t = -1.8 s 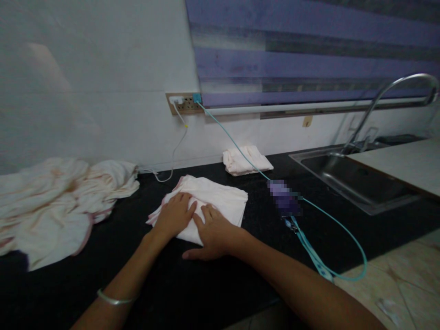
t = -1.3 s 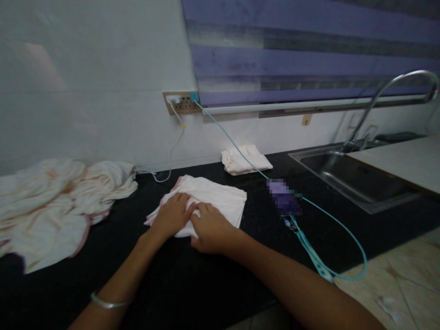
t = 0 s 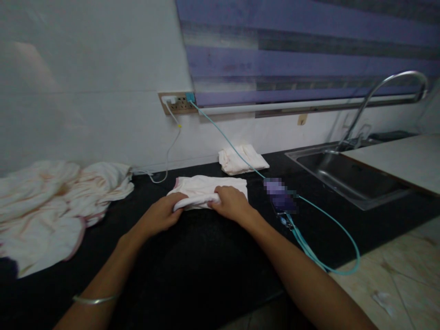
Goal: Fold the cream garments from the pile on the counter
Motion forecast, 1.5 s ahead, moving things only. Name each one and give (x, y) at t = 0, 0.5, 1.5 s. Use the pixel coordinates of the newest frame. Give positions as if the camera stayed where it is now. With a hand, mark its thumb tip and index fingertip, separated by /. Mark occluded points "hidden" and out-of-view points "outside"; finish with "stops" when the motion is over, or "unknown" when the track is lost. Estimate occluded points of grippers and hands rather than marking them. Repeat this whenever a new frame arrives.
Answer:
left hand: (181, 209)/(190, 203) (182, 218)/(187, 196) (177, 211)/(181, 195)
right hand: (209, 205)/(215, 197) (213, 221)/(217, 202) (225, 189)/(224, 190)

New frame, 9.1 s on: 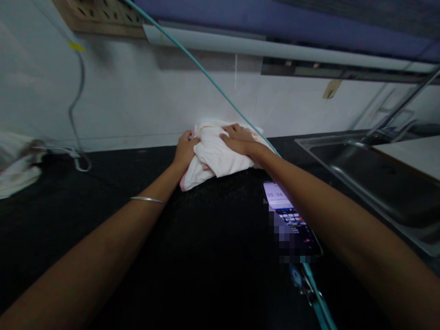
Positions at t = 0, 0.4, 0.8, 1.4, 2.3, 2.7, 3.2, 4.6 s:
cream garment with pink trim: (217, 154) (220, 151) (223, 144) (225, 150) stops
left hand: (200, 140)/(200, 135) (197, 140)/(190, 134) (175, 170)/(171, 167) (126, 246)/(141, 244) (133, 244)/(149, 238) (134, 240)/(149, 235) (115, 230)/(133, 223) outside
right hand: (222, 134)/(222, 129) (221, 136)/(223, 132) (192, 167)/(192, 151) (167, 230)/(160, 230) (235, 202)/(249, 183) (215, 205)/(222, 192) (170, 232)/(170, 229) (168, 230)/(167, 229)

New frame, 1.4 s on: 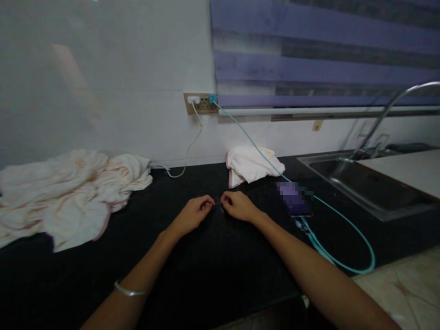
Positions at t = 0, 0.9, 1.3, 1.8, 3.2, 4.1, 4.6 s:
cream garment with pink trim: hidden hidden hidden hidden (94, 200) (119, 211) (147, 203)
left hand: (213, 206)/(217, 208) (215, 206)/(217, 208) (214, 205)/(217, 207) (204, 200)/(207, 201) (148, 187)/(141, 188) (169, 191)/(165, 198) (174, 185)/(169, 171)
right hand: (226, 204)/(222, 205) (262, 189)/(269, 180) (251, 191)/(253, 186) (229, 204)/(227, 204) (230, 201)/(227, 202) (225, 206)/(222, 209) (216, 212)/(215, 204)

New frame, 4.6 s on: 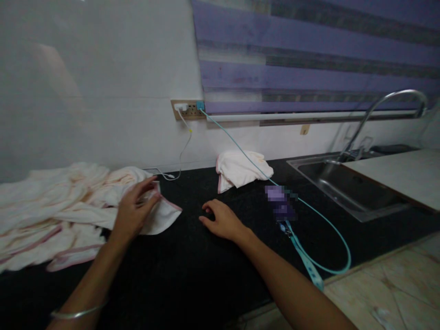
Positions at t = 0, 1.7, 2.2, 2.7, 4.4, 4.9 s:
cream garment with pink trim: (131, 213) (163, 206) (152, 208) (150, 212) (197, 216) (196, 224)
left hand: (159, 194)/(155, 179) (145, 211)/(146, 204) (104, 222)/(109, 208) unknown
right hand: (202, 219)/(202, 211) (248, 187)/(243, 187) (245, 187)/(241, 185) (174, 242)/(185, 195) (219, 195)/(214, 193) (214, 204)/(213, 209)

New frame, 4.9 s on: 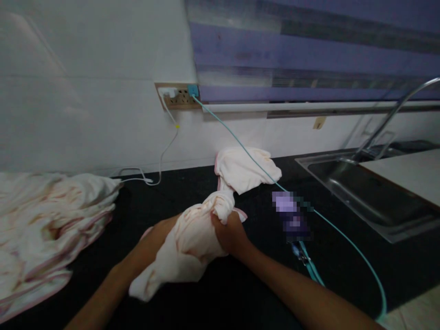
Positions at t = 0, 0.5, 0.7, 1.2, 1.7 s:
cream garment with pink trim: (189, 243) (197, 257) (197, 256) (196, 255) (194, 261)
right hand: (213, 216)/(211, 222) (216, 233)/(208, 224) (217, 230)/(208, 222) (219, 222)/(211, 222) (219, 218)/(214, 222)

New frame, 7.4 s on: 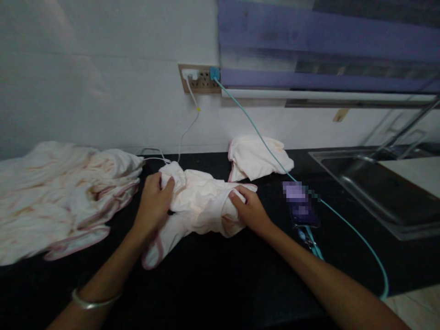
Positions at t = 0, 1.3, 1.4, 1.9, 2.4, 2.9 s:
cream garment with pink trim: (198, 206) (201, 200) (201, 199) (201, 207) (203, 215) (209, 220)
right hand: (229, 193)/(228, 199) (214, 227)/(210, 224) (215, 227)/(209, 226) (230, 231)/(235, 222) (240, 207)/(236, 195) (249, 195)/(253, 189)

